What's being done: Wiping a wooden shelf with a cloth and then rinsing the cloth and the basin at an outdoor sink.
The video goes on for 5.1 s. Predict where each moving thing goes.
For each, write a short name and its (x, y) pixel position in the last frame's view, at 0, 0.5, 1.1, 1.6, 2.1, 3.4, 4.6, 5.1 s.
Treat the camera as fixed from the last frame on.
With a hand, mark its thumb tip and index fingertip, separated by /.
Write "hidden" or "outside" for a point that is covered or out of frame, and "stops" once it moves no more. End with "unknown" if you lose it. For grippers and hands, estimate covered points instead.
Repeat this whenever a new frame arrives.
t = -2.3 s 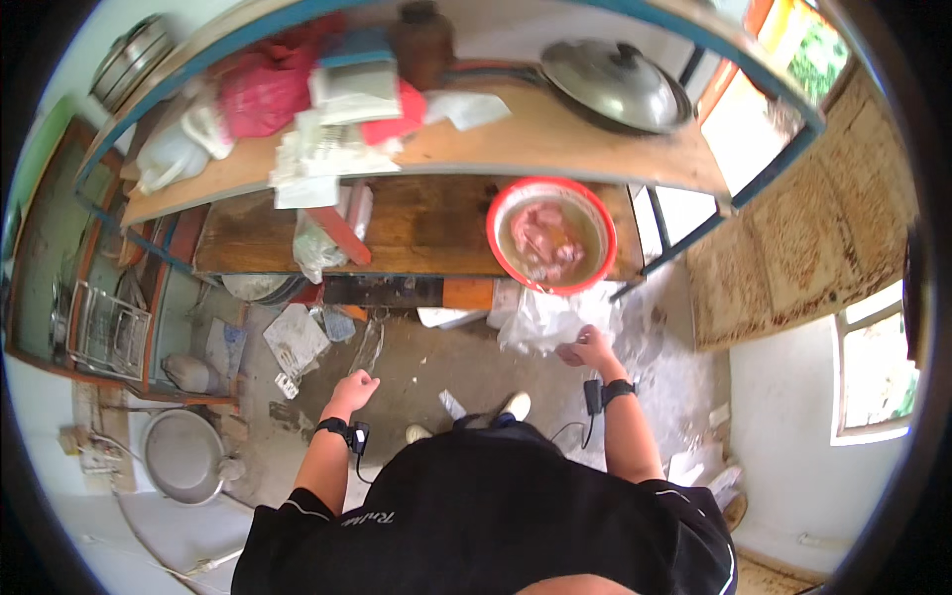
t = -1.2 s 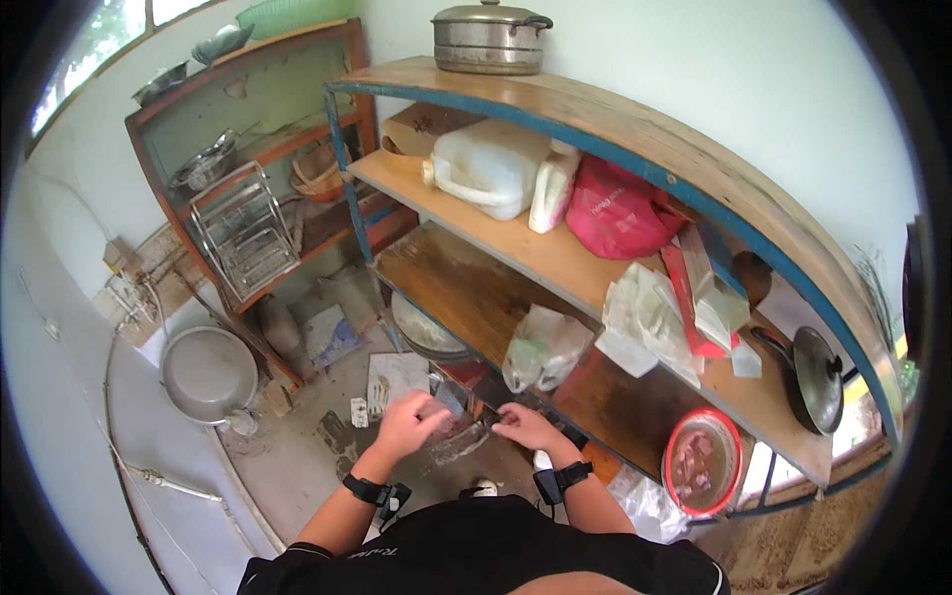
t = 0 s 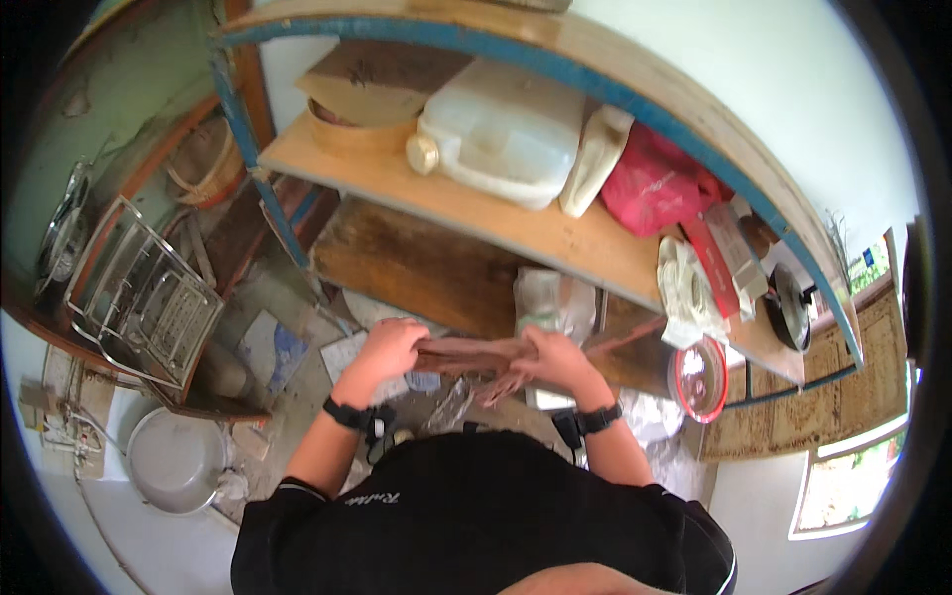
brownish-pink cloth: (476, 358) (504, 364) (590, 339) (645, 353) (855, 333) (845, 289) (809, 221) (827, 244)
left hand: (415, 348)/(425, 342) (447, 362)/(447, 338) (550, 314)/(559, 284) (562, 392)/(582, 364) (402, 390)/(395, 371) (453, 380)/(439, 370) (453, 381)/(443, 389) (457, 419)/(449, 427)
right hand: (521, 363)/(531, 349) (561, 366)/(569, 348) (644, 353)/(650, 349) (695, 344)/(674, 323) (895, 332)/(893, 310) (845, 297)/(848, 289) (814, 245)/(803, 247) (827, 251)/(827, 248)

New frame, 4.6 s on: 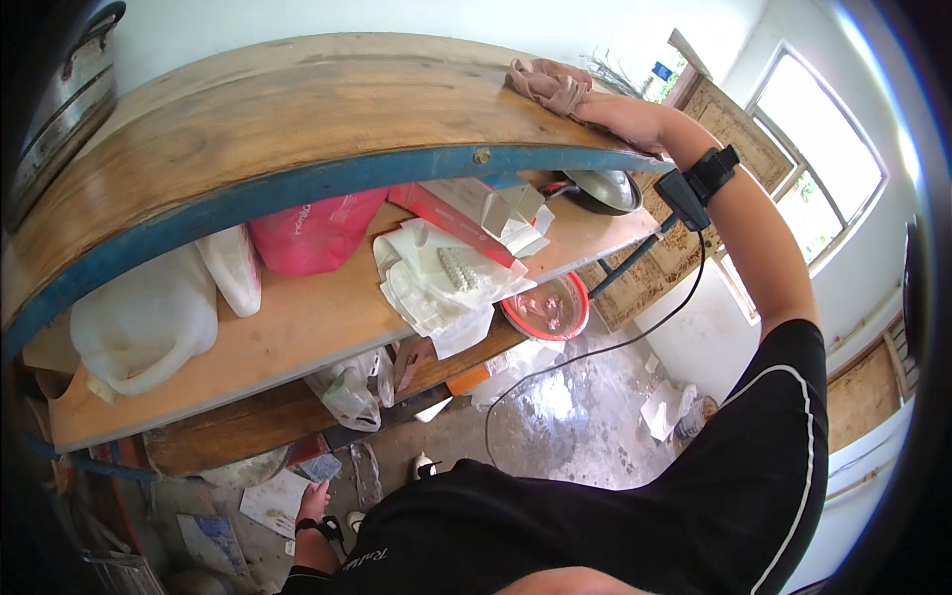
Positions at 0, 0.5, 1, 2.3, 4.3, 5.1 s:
brownish-pink cloth: (547, 85) (596, 90) (522, 61) (512, 54) (591, 460) (583, 282)
left hand: (326, 483)/(327, 491) (358, 510)/(360, 519) (373, 480)/(382, 486) (372, 505)/(367, 509) (403, 497)/(397, 500) (514, 350)/(508, 349)
right hand: (572, 111)/(560, 119) (600, 99)/(598, 93) (528, 72)/(527, 80) (512, 67)/(507, 80) (609, 449)/(613, 453) (639, 287)/(625, 278)

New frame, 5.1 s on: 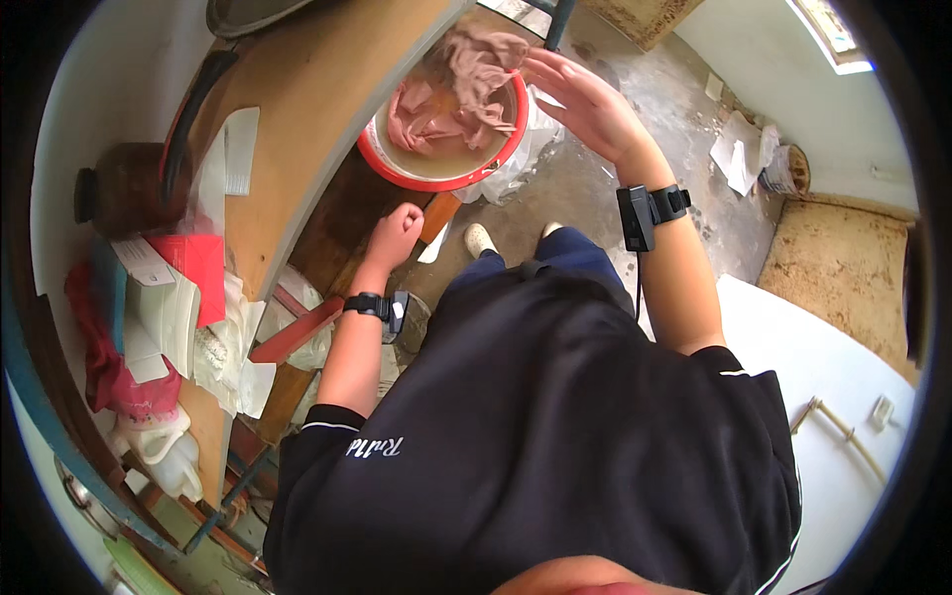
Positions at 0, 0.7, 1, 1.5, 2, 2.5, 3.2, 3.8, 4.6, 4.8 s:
brownish-pink cloth: (482, 67) (444, 99) stops
pink cloth: (425, 122) (415, 126) (440, 133) (434, 115) (428, 149) (401, 130) (405, 148) (419, 148) (433, 144) (435, 140)
left hand: (420, 221)/(416, 220) (445, 160)/(423, 143) (445, 150)/(441, 151) (365, 113)/(377, 109) (380, 152)/(365, 151) (358, 111)/(359, 103) (370, 127)/(361, 119) (412, 147)/(406, 148) (408, 142)/(423, 133) (409, 145)/(423, 139)
right hand: (569, 65)/(535, 50) (714, 230)/(709, 232) (675, 173)/(671, 176) (499, 130)/(472, 113) (435, 78)/(431, 75) (424, 153)/(422, 150) (435, 171)/(419, 148) (429, 140)/(428, 148) (433, 134)/(449, 147) (441, 124)/(453, 129)

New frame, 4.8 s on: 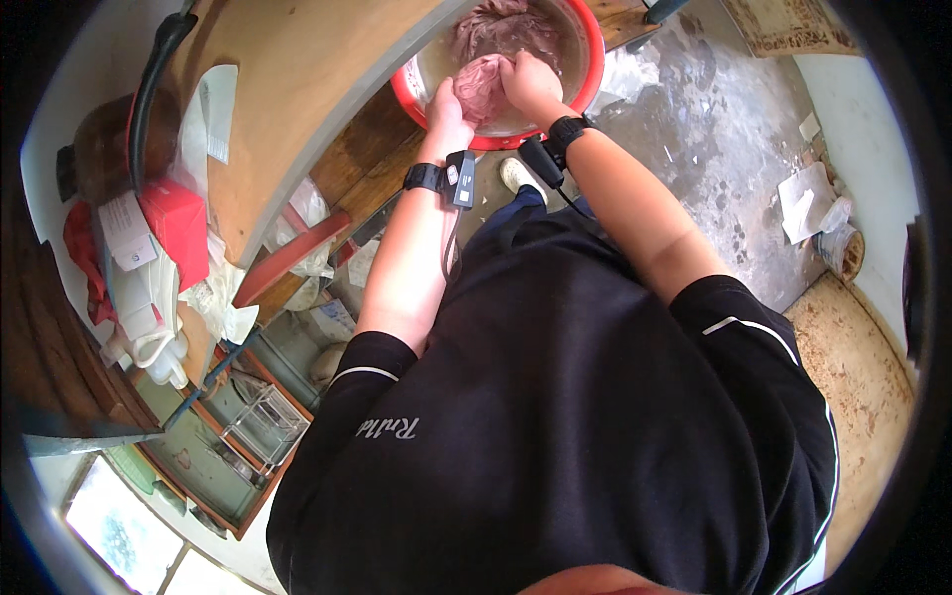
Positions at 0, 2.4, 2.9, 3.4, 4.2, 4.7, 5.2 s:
pink cloth: (480, 86) (463, 75) (471, 81) (465, 64) (459, 89) (490, 122) (361, 133)
left hand: (452, 79)/(471, 76) (428, 61)/(465, 57) (450, 50)/(472, 50) (486, 54)/(488, 38) (461, 69)/(480, 64) (472, 89)/(510, 93) (347, 154)/(357, 143)
right hand: (496, 65)/(510, 72) (450, 74)/(437, 72) (478, 59)/(492, 70) (475, 32)/(456, 46) (465, 83)/(473, 81) (493, 108)/(495, 82) (706, 90)/(695, 94)

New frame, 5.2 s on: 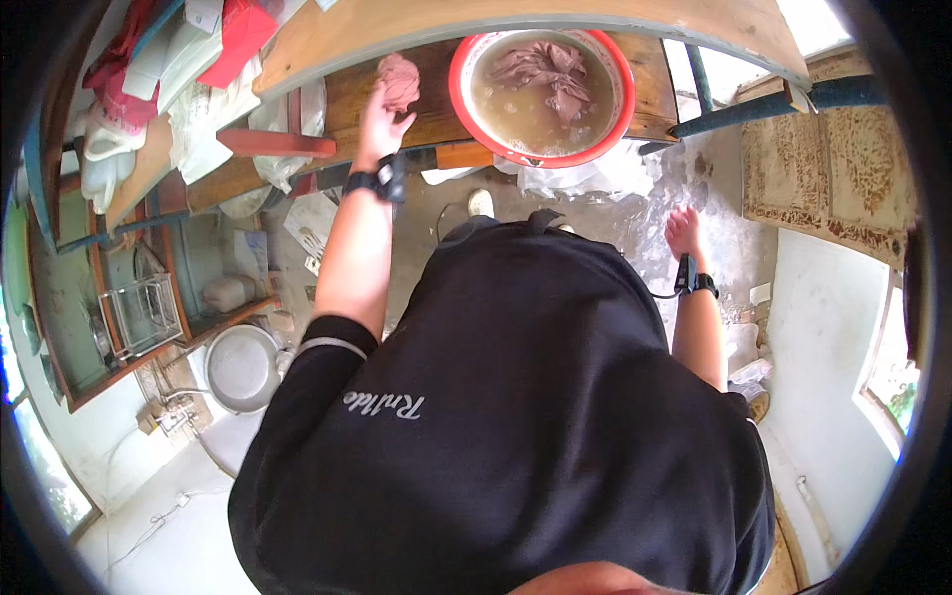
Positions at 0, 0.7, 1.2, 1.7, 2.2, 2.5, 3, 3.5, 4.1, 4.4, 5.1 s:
brownish-pink cloth: (544, 73) (548, 70) (560, 83) (557, 99) (536, 81) (542, 64) (545, 74) (551, 63) (547, 104) (563, 102) (547, 114)
left hand: (379, 88)/(390, 87) (533, 97)/(535, 70) (549, 93)/(535, 93) (554, 81)/(561, 62) (492, 65)/(496, 48) (466, 28)/(465, 15) (472, 46)/(467, 42) (466, 16)/(459, 13) (527, 140)/(513, 133) (537, 102)/(528, 115) (522, 77)/(546, 104)
right hand: (688, 205)/(677, 206) (674, 345)/(667, 336) (667, 356)/(657, 351) (581, 96)/(591, 56) (583, 67)/(580, 44) (620, 53)/(632, 46) (637, 78)/(639, 91) (679, 44)/(670, 50) (541, 131)/(541, 118) (563, 107)/(572, 106) (559, 99)/(564, 108)

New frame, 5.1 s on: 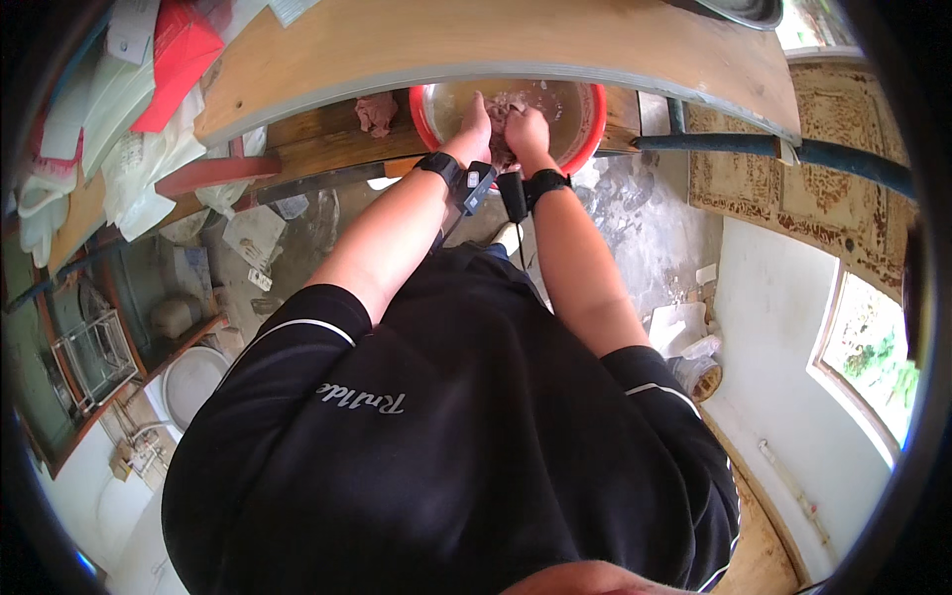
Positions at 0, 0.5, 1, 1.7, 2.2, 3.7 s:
brownish-pink cloth: (503, 126) (500, 125) (463, 110) (491, 124) (480, 119) (494, 122)
left hand: (478, 89)/(500, 113) (464, 101)/(463, 109) (458, 99)/(482, 102) (465, 101)/(453, 108) (460, 90)/(498, 97) (477, 87)/(495, 102)
right hand: (516, 110)/(519, 118) (491, 107)/(516, 97) (467, 105)/(474, 121) (504, 128)/(517, 103) (475, 107)/(479, 117) (476, 109)/(472, 121)

